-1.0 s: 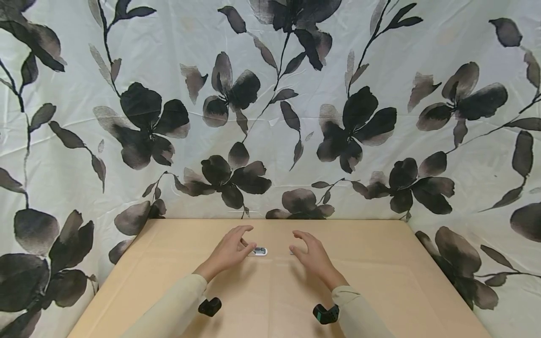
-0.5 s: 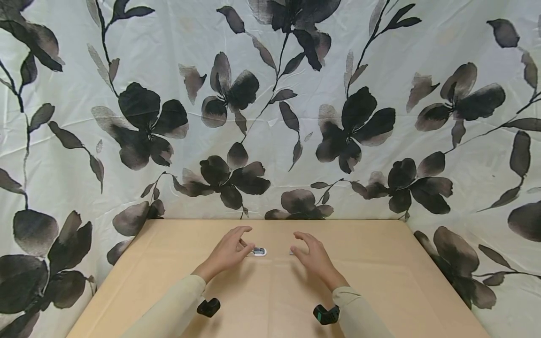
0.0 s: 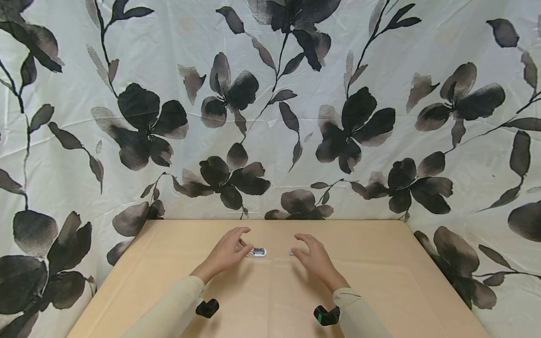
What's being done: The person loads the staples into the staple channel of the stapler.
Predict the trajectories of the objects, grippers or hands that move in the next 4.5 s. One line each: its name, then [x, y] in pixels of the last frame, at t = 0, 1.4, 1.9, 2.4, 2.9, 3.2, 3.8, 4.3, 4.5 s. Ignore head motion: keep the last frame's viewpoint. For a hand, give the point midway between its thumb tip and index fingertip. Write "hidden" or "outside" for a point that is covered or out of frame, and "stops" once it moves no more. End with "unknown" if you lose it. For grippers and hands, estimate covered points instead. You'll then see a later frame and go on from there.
left hand: [249, 239] [243, 241] [242, 242] [240, 242] stops

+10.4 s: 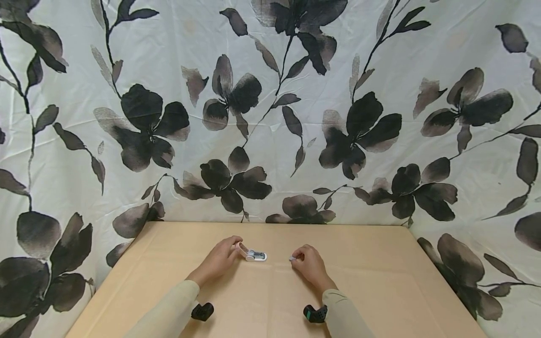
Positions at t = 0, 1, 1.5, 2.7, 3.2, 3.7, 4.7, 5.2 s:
silver strip of staples: [292, 259] [289, 261] [288, 259] [285, 259] [283, 258] [282, 257] [278, 257] [276, 257]
right hand: [291, 262] [288, 263] [286, 263] [283, 262] [282, 261] [281, 261] [277, 261] [274, 260]

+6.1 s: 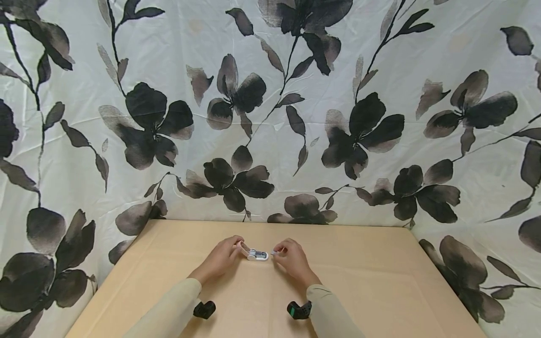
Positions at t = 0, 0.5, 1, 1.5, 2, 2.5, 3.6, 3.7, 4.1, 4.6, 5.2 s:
silver strip of staples: [274, 253] [271, 253] [269, 253] [266, 254] [264, 255] [263, 254] stops
right hand: [272, 256] [270, 256] [268, 256] [265, 257] [263, 258] [262, 258] stops

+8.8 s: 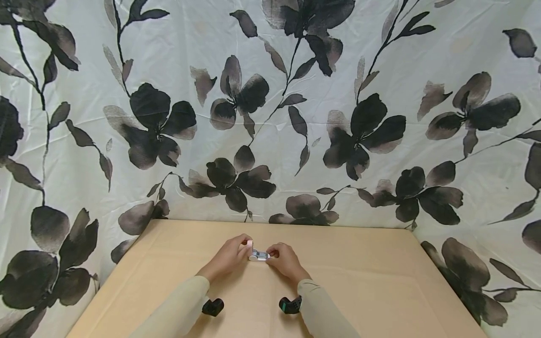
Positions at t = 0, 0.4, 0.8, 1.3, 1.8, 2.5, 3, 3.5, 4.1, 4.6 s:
left hand: [250, 248] [250, 247] [251, 247] [252, 247] [254, 247] [256, 247] [257, 247] [260, 247] stops

